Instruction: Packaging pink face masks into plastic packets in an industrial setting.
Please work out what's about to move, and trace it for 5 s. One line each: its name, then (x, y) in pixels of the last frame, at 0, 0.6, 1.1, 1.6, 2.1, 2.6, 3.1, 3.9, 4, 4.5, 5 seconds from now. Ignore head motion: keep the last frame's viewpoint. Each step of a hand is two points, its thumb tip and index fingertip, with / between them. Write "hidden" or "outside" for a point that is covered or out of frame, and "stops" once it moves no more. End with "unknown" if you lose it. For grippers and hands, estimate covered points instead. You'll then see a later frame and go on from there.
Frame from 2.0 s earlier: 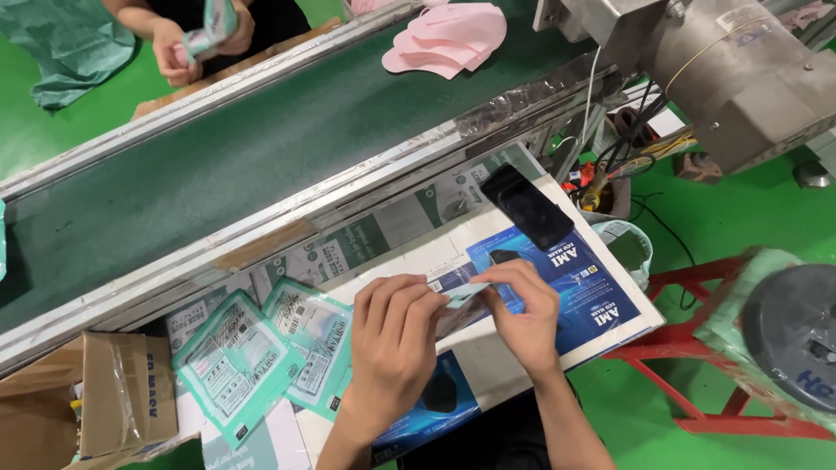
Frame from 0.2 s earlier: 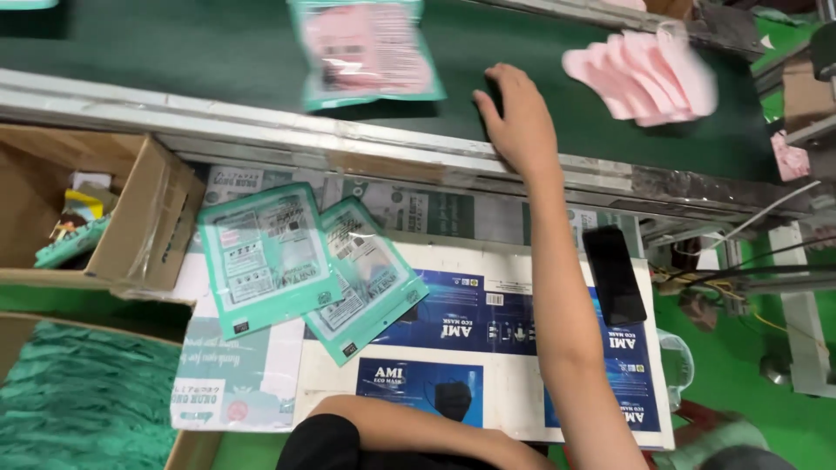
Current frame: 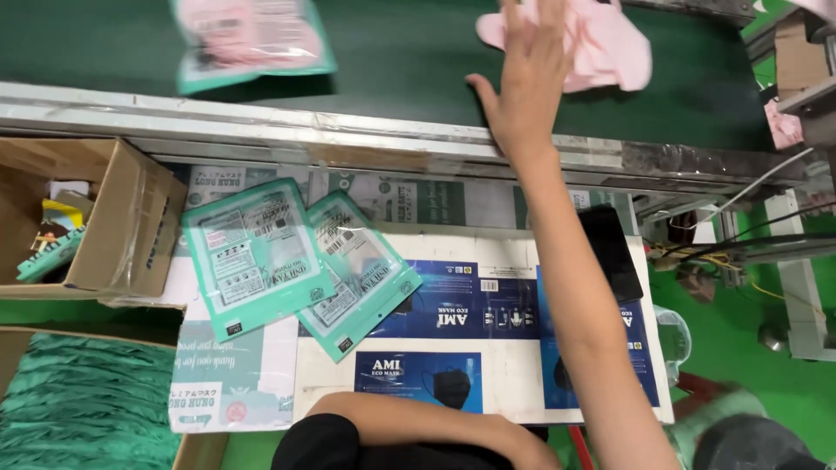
stack of pink face masks: (585, 44) (522, 60) (552, 230) (485, 336) (479, 310) (491, 303) (480, 319) (443, 419) (447, 423) (503, 421) (540, 346)
teal plastic mask packet: (255, 257) (255, 257) (255, 257) (255, 257) (255, 257) (238, 291) (345, 307) (439, 333) (448, 348) (493, 284) (474, 308)
left hand: outside (499, 225)/(491, 195) (554, 263)/(560, 238) (534, 390)/(531, 314) (523, 374)/(507, 334) (283, 361)/(252, 333) (340, 398)/(374, 353) (471, 421)/(487, 393) (469, 433)/(485, 407) (495, 407)/(523, 384) (533, 413)/(550, 384)
right hand: (467, 80)/(504, 16) (547, 104)/(576, 63) (611, 307)/(697, 296) (524, 378)/(556, 337) (525, 361)/(533, 324) (510, 341)/(524, 314) (503, 352)/(517, 321) (514, 451)/(496, 429) (519, 457)/(503, 437) (548, 453)/(564, 415) (566, 399)/(574, 362)

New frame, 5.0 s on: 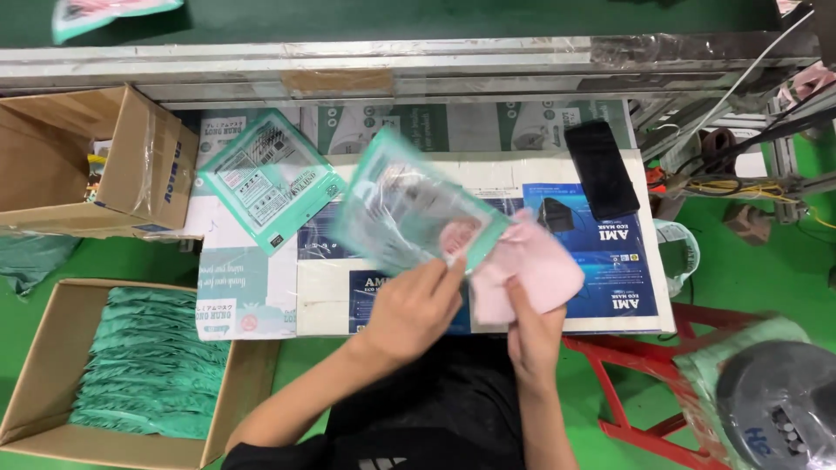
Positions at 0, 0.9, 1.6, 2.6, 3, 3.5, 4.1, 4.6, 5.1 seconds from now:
stack of pink face masks: (520, 272) (465, 259) (466, 239) (447, 305) (439, 286) (428, 259) (414, 223) (405, 203) outside
teal plastic mask packet: (415, 211) (429, 222) (465, 226) (444, 292) (545, 288) (468, 232) (418, 214) (406, 194) outside
left hand: (452, 288)/(460, 255) (465, 305)/(476, 275) (484, 336)/(500, 312) (475, 287)/(492, 259) (512, 289)/(535, 263) (422, 220)/(423, 195) (335, 150)/(320, 124) (304, 110)/(268, 75) (388, 129)/(388, 106)
right hand: (500, 286)/(513, 255) (485, 274)/(494, 248) (477, 264)/(486, 244) (497, 309)/(492, 290) (558, 292)/(567, 266) (494, 242)/(496, 220) (466, 217)/(471, 199) (439, 224)/(469, 187) outside

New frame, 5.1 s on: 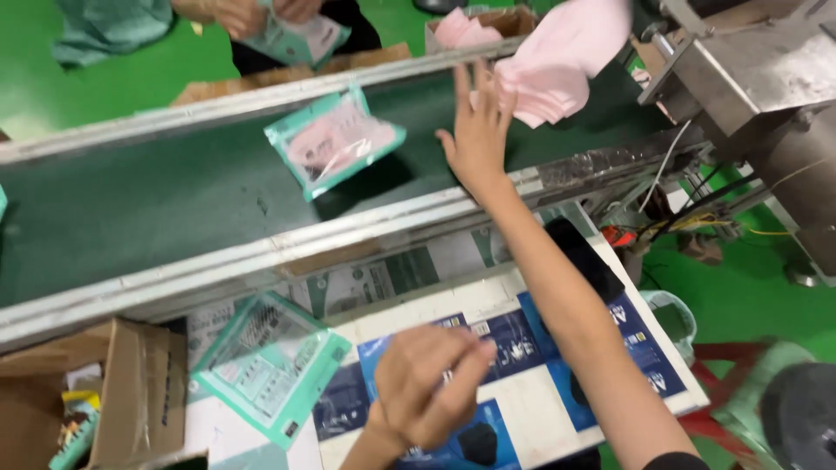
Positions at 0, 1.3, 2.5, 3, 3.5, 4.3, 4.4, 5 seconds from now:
stack of pink face masks: (542, 86) (522, 298) (494, 364) (554, 341) (495, 416) outside outside (554, 373)
teal plastic mask packet: (270, 367) (270, 367) (270, 367) (273, 355) (272, 340) (468, 410) (425, 391) (459, 416)
left hand: (466, 341)/(479, 338) (537, 362)/(536, 313) (505, 446)/(477, 404) (326, 404)/(320, 382) (310, 398)/(314, 382) (447, 454)/(464, 424) outside/(485, 435) (537, 460)/(532, 430)
right hand: (433, 120)/(465, 63) (533, 363)/(579, 307) (520, 405)/(520, 367) (565, 389)/(570, 355) (534, 464)/(521, 422) outside outside/(582, 465) (557, 420)/(551, 379)

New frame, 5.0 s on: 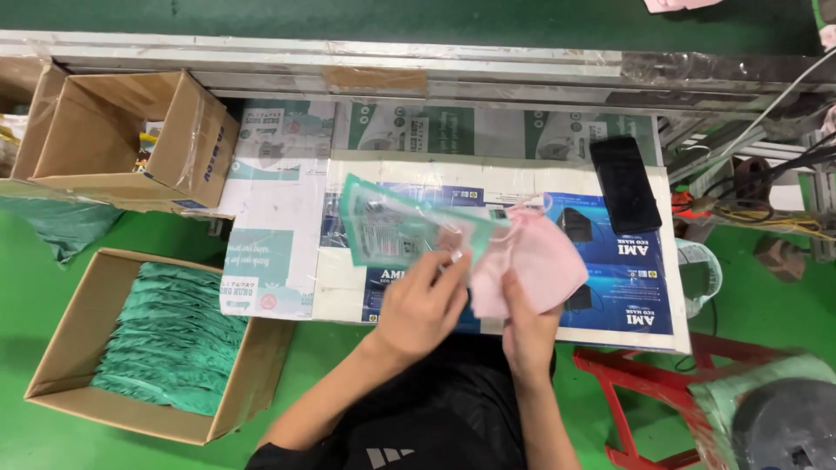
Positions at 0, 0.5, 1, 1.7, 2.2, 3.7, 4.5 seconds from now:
stack of pink face masks: (529, 266) (490, 305) (526, 298) (448, 272) (458, 269) hidden hidden
teal plastic mask packet: (411, 228) (411, 214) (446, 239) (438, 228) (469, 260) (495, 270) (536, 278)
left hand: (461, 286)/(465, 254) (441, 274)/(449, 247) (456, 299)/(474, 277) (470, 311)/(492, 281) (480, 329)/(505, 299) (457, 242)/(456, 220) (467, 220)/(464, 200)
right hand: (502, 281)/(516, 253) (483, 321)/(500, 281) (504, 307)/(521, 275) (476, 300)/(483, 281) (486, 307)/(492, 291) (521, 295)/(532, 270) (598, 297)/(591, 279)

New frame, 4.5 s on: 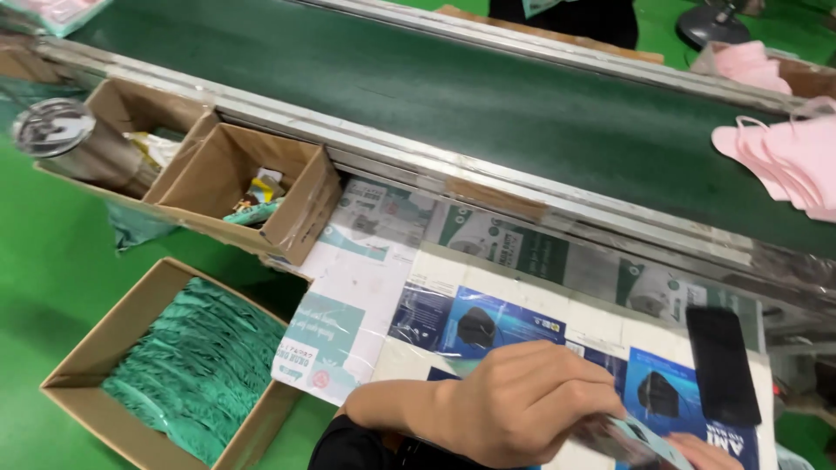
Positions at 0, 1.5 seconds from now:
teal plastic mask packet: (620, 437) (440, 94)
left hand: (601, 410)/(610, 398) outside
right hand: (672, 457)/(665, 432) (573, 416)/(590, 388)

